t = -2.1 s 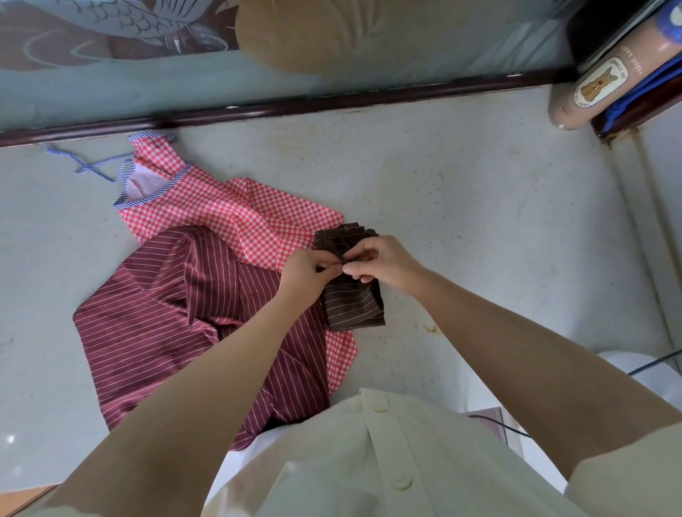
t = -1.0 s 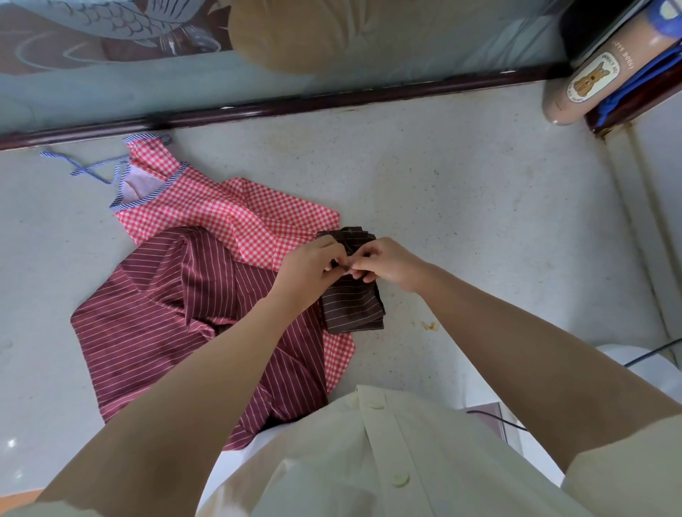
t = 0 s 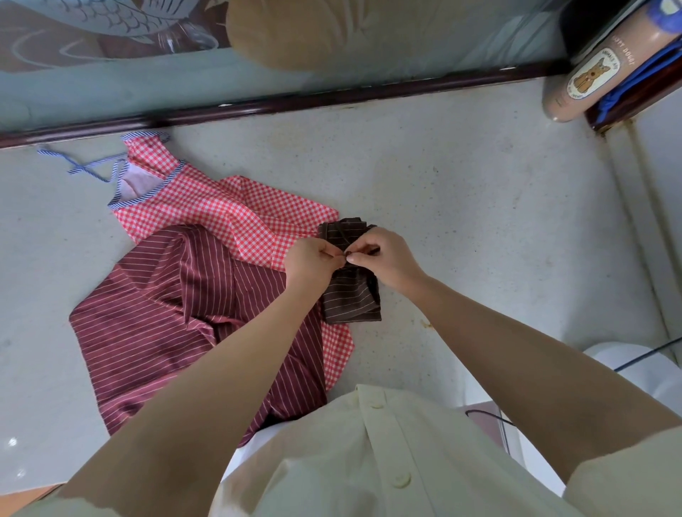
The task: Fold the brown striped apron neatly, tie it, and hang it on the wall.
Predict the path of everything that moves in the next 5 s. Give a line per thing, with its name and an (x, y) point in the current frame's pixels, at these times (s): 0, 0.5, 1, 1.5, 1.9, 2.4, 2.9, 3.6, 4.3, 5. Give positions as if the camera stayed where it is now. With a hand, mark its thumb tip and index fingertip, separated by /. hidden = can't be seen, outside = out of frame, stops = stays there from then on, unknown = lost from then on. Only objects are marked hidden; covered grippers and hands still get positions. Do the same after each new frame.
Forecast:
brown striped apron: (350, 272) (348, 272) (350, 273) (350, 275) (352, 275) (352, 272) (359, 263) (469, 247) outside hidden
left hand: (342, 255)/(339, 252) (341, 256)/(339, 250) (335, 258)/(333, 258) (335, 262)/(332, 256) (338, 267)/(333, 271) (338, 268)/(329, 263) (355, 246)/(351, 241) (461, 268)/(450, 266) outside unknown
right hand: (348, 257)/(346, 253) (343, 257)/(342, 251) (344, 252)/(346, 252) (344, 254)/(343, 266) (346, 256)/(342, 260) (363, 257)/(377, 263) (367, 258)/(380, 241) (476, 251)/(494, 238) outside unknown

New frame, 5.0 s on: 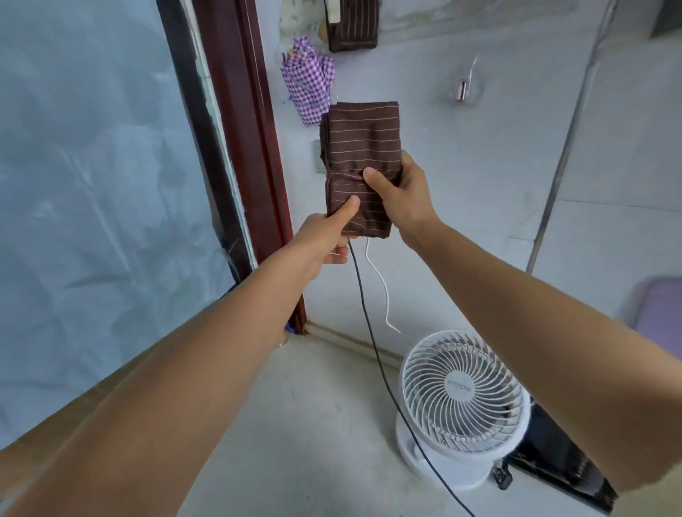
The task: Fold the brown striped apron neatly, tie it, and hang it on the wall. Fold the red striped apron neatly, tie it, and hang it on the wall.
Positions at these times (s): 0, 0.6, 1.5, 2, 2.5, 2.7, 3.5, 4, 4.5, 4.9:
brown striped apron: (360, 168) (413, 56) outside outside outside outside hidden hidden hidden hidden
left hand: (358, 197)/(357, 224) (390, 79)/(386, 89) outside (398, 5)/outside (408, 29)/(388, 9) (401, 48)/(384, 39) outside outside outside outside
right hand: (367, 172)/(372, 160) (412, 63)/(418, 61) outside outside (424, 31)/(444, 36) (418, 65)/(420, 77) outside outside outside outside

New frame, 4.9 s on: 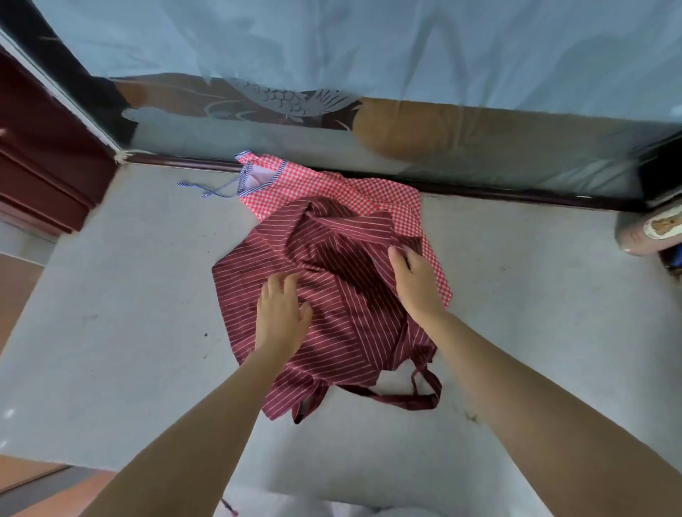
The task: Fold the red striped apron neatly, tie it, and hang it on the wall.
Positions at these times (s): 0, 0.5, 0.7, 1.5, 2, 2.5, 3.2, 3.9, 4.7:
red striped apron: (330, 302) (311, 370) (292, 397) outside outside outside outside outside outside
left hand: (305, 298)/(294, 269) (262, 311)/(284, 316) (212, 329)/(229, 349) outside outside outside outside outside outside
right hand: (391, 246)/(378, 248) (405, 336)/(407, 317) (406, 348)/(402, 347) outside outside outside outside outside outside

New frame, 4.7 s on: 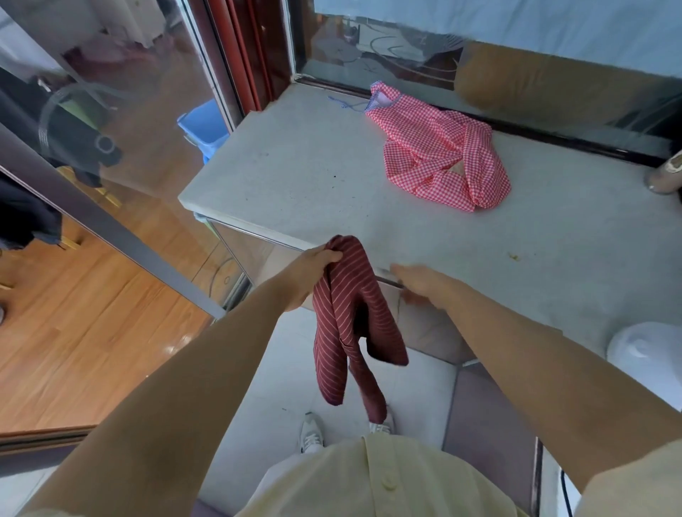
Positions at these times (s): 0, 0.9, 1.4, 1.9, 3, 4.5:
red striped apron: (346, 309) (346, 299) (341, 350) (341, 351) (328, 306) (335, 340)
left hand: (342, 255)/(351, 259) (272, 274)/(281, 269) (276, 350)/(278, 349) (273, 339)/(273, 336) (253, 294)/(261, 283) (334, 297)/(340, 271)
right hand: (388, 266)/(397, 290) (388, 259)/(391, 255) (390, 340)/(399, 346) (384, 308)/(386, 312) (392, 280)/(394, 270) (351, 300)/(349, 295)

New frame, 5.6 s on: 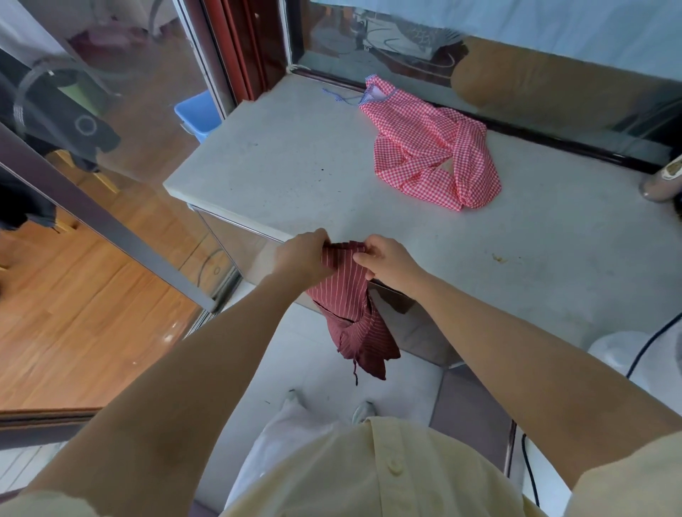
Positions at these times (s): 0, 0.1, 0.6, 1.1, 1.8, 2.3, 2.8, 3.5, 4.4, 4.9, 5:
red striped apron: (350, 304) (344, 302) (306, 299) (275, 305) (275, 277) (320, 274) (391, 234) (379, 177) (381, 193) (381, 204) (384, 204)
left hand: (329, 262)/(325, 250) (300, 270)/(298, 266) (298, 257)/(303, 268) (292, 268)/(292, 266) (217, 204)/(225, 203) (323, 225)/(317, 235) (347, 166)/(343, 172) (309, 129)/(305, 131) (368, 191)/(381, 159) (370, 212)/(368, 173) (370, 213)/(366, 176)
right hand: (356, 255)/(360, 258) (360, 255)/(363, 259) (316, 257)/(319, 247) (297, 259)/(304, 248) (313, 280)/(325, 283) (326, 231)/(335, 238) (463, 225)/(462, 229) (415, 125)/(414, 118) (453, 212)/(485, 227) (477, 216)/(482, 221) (486, 210)/(493, 214)

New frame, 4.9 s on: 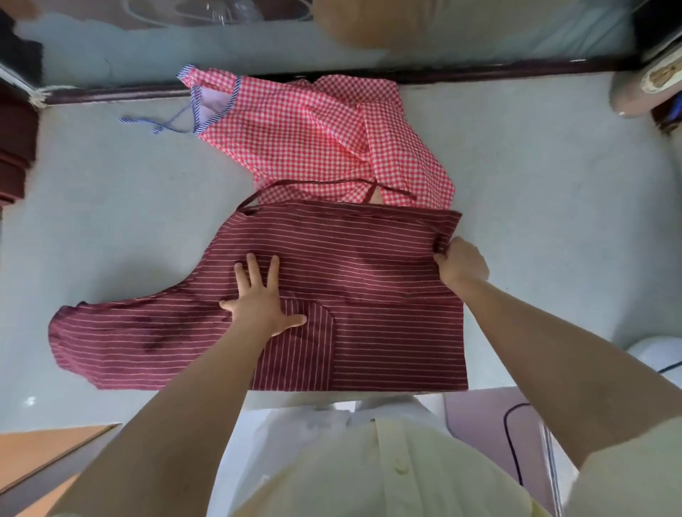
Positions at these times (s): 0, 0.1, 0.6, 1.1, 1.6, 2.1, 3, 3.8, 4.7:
red striped apron: (314, 295) (318, 296) (315, 292) (305, 286) (301, 283) (300, 286) (318, 300) (339, 273) (306, 289)
left hand: (307, 318)/(273, 255) (308, 321)/(273, 260) (254, 233)/(229, 212) (264, 220)/(259, 220) (251, 214)/(254, 206) (230, 185)/(228, 183) (297, 222)/(296, 208) (257, 317)/(231, 291) (97, 316)/(143, 326)
right hand: (440, 252)/(447, 253) (449, 242)/(457, 241) (354, 206)/(352, 175) (307, 199)/(313, 192) (314, 201)/(319, 198) (305, 102)/(312, 114) (449, 219)/(454, 220) (378, 298)/(358, 266) (254, 338)/(230, 288)

